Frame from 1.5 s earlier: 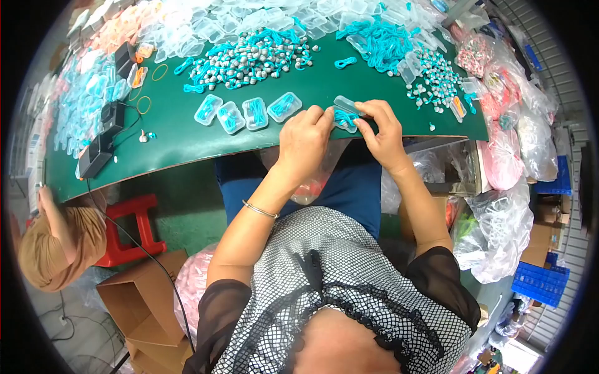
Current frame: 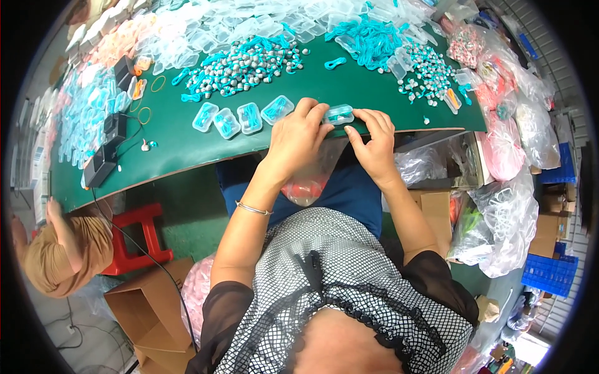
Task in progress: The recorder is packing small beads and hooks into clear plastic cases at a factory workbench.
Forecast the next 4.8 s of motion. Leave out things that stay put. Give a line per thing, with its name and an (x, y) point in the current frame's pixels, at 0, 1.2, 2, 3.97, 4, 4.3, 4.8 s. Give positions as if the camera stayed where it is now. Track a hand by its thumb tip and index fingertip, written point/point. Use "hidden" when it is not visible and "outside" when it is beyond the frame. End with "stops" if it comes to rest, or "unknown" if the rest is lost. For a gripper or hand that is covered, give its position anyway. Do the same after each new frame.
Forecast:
coiled teal cord: (191, 97) (191, 97) (191, 97) (191, 97) (191, 97) (189, 100) (203, 101)
left hand: (330, 128)/(326, 110) (331, 127)/(327, 115) (250, 133)/(234, 109) (298, 176)/(302, 166) (297, 174)/(303, 163) (188, 106)/(183, 91) (201, 106)/(196, 93)
right hand: (348, 128)/(355, 112) (347, 127)/(342, 111) (277, 128)/(256, 103) (298, 176)/(290, 164) (301, 175)/(292, 162) (331, 183)/(319, 174) (280, 29)/(241, 23)

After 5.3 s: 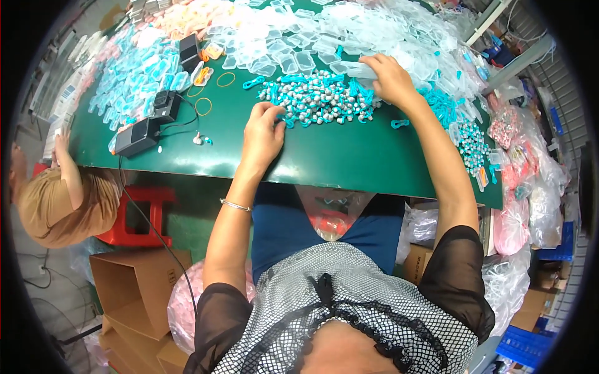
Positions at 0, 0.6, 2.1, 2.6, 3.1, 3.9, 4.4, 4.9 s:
clear plastic case: (356, 70) (392, 103) (403, 159) (403, 159) (403, 159) (402, 157) (398, 161) (395, 161)
coiled teal cord: (400, 123) (400, 123) (400, 123) (400, 123) (400, 123) (401, 123) (408, 153) (395, 165)
coiled teal cord: (286, 122) (305, 126) (338, 142) stops
teal and grey bead: hidden hidden (342, 139) (379, 161) (396, 164) (398, 169) (398, 169) hidden
teal and grey bead: hidden hidden hidden (444, 159) (429, 162) (403, 171) (403, 171) hidden
left hand: (283, 124)/(283, 111) (298, 135)/(297, 127) (333, 139)/(336, 133) (376, 161)/(375, 154) (390, 163)/(389, 156) (390, 169)/(393, 148) (386, 177)/(388, 155) (384, 177)/(385, 156)
right hand: (378, 82)/(360, 62) (392, 116)/(398, 102) (444, 164)/(447, 159) (443, 161)/(445, 157) (426, 162)/(429, 158) (413, 136)/(410, 125) (410, 162)/(412, 153) (405, 162)/(402, 154)

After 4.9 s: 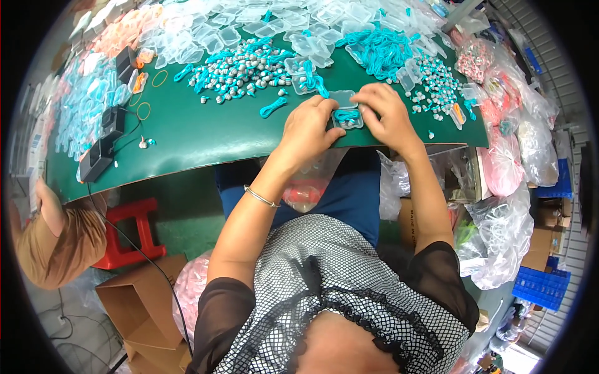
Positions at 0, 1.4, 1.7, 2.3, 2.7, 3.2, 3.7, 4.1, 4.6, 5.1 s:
clear plastic case: (345, 110) (255, 127) stops
clear plastic case: (301, 77) (307, 68) (325, 71) (358, 114) (355, 117) (355, 117) (355, 117) (351, 105) (354, 120) (345, 121)
coiled teal cord: (346, 115) (255, 126) (254, 127) stops
coiled teal cord: hidden hidden hidden hidden (338, 79) (338, 79) (338, 79) (338, 79) (338, 79) (354, 108)
teal and grey bead: hidden hidden hidden hidden (341, 121) hidden hidden hidden (346, 131) (346, 131)
teal and grey bead: hidden hidden hidden hidden hidden hidden (381, 101) (371, 112) (355, 129) (355, 129)
left hand: (340, 131)/(335, 108) (250, 143)/(246, 123) (264, 115)/(262, 104) (278, 87)/(281, 83) (333, 121)/(332, 112) (349, 127)/(346, 120) (361, 127)/(357, 120) (353, 126)/(351, 123) (354, 144)/(348, 118) (343, 144)/(338, 118)
right hand: (360, 110)/(354, 102) (312, 85)/(316, 81) (348, 70)/(345, 74) (351, 134)/(359, 136) (389, 82)/(395, 81) (382, 99)/(384, 93) (386, 104)/(384, 97) (366, 124)/(365, 119) (360, 97)/(358, 89) (365, 116)/(364, 105)

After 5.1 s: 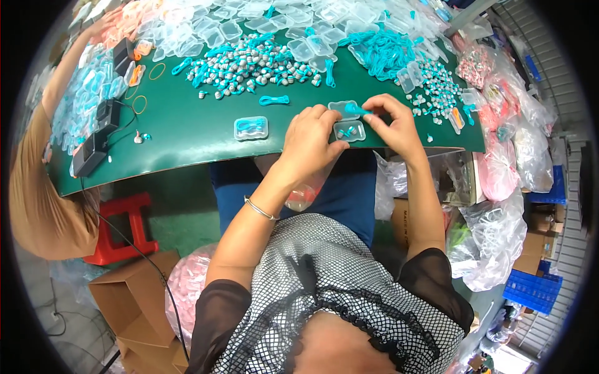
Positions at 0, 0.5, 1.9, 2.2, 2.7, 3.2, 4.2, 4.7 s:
clear plastic case: (346, 122) (345, 123) (293, 128) stops
clear plastic case: hidden hidden hidden (352, 70) (361, 110) (356, 111) (359, 109) (361, 120)
coiled teal cord: (356, 109) (344, 130) (295, 124) hidden hidden hidden (287, 125) (287, 125)
coiled teal cord: (329, 73) (329, 73) (329, 73) (329, 73) (329, 73) (329, 73) (329, 73) (339, 93)
left hand: (343, 145)/(338, 118) (343, 146)/(337, 119) (289, 138)/(287, 125) (292, 103)/(290, 94) (312, 81)/(314, 77) (319, 89)/(322, 83) (352, 123)/(355, 119) (354, 136)/(356, 114)
right hand: (366, 117)/(366, 107) (363, 132)/(357, 125) (339, 65)/(334, 58) (365, 84)/(365, 77) (375, 131)/(375, 124) (433, 126)/(434, 119) (365, 125)/(366, 121) (343, 84)/(337, 75)

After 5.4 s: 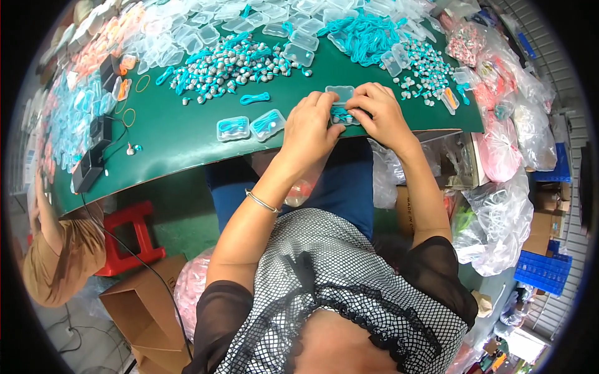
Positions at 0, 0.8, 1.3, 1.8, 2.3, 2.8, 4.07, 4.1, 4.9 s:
clear plastic case: (341, 107) (345, 114) (348, 117) (346, 115) (306, 118) (290, 122) stops
clear plastic case: (395, 59) (395, 59) (395, 59) (395, 59) (397, 57) (354, 109) (349, 110) (349, 110) (361, 117)
coiled teal cord: (255, 97) (255, 97) (255, 97) (255, 97) (255, 97) (255, 97) (255, 97) (255, 97) (363, 110)
coiled teal cord: (341, 113) (344, 114) (347, 115) (327, 115) (305, 116) hidden hidden hidden (286, 120)
left hand: (339, 127)/(335, 96) (340, 130)/(332, 92) (335, 129)/(337, 97) (331, 120)/(331, 109) (294, 131)/(296, 113) (307, 79)/(307, 72) (327, 113)/(331, 106) (318, 108)/(322, 101) (354, 109)/(351, 108)
right hand: (354, 112)/(350, 106) (359, 112)/(359, 101) (352, 130)/(354, 119) (341, 121)/(339, 108) (383, 68)/(403, 42) (361, 126)/(354, 114) (362, 120)/(361, 111) (364, 119)/(363, 110) (369, 105)/(366, 99)

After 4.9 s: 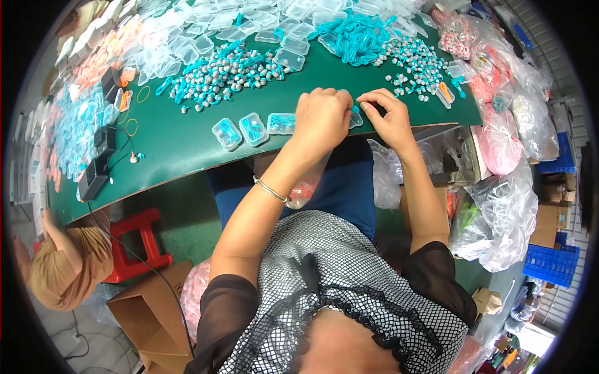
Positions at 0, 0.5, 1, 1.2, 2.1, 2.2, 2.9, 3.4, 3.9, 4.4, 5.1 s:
clear plastic case: (226, 134) (226, 134) (226, 134) (226, 134) (226, 134) (226, 134) (274, 180) hidden hidden hidden hidden
clear plastic case: (254, 129) (254, 129) (254, 129) (254, 129) (254, 129) (254, 129) (276, 175) hidden hidden hidden hidden
clear plastic case: (355, 117) (342, 110) (337, 111) (331, 112) (357, 122) (351, 125) (307, 170) hidden hidden hidden hidden
coiled teal cord: (354, 109) (347, 113) (344, 118) (339, 121) hidden hidden (305, 168) hidden hidden hidden hidden
left hand: (347, 110)/(345, 109) (343, 136)/(339, 112) (338, 138)/(333, 117) (331, 138)/(326, 119) (351, 131)/(342, 121) (346, 133)/(334, 126) (293, 181)/(287, 164) (292, 171)/(292, 171) (292, 171)/(292, 173) (294, 179)/(291, 178) (318, 163)/(323, 153)
right hand: (363, 104)/(359, 99) (348, 95)/(340, 81) (350, 120)/(352, 113) (345, 135)/(348, 122) (356, 130)/(354, 114) (348, 132)/(347, 118) (301, 179)/(300, 159) (287, 179)/(289, 174) (288, 180)/(288, 179) (296, 175)/(293, 171) (307, 56)/(286, 35)

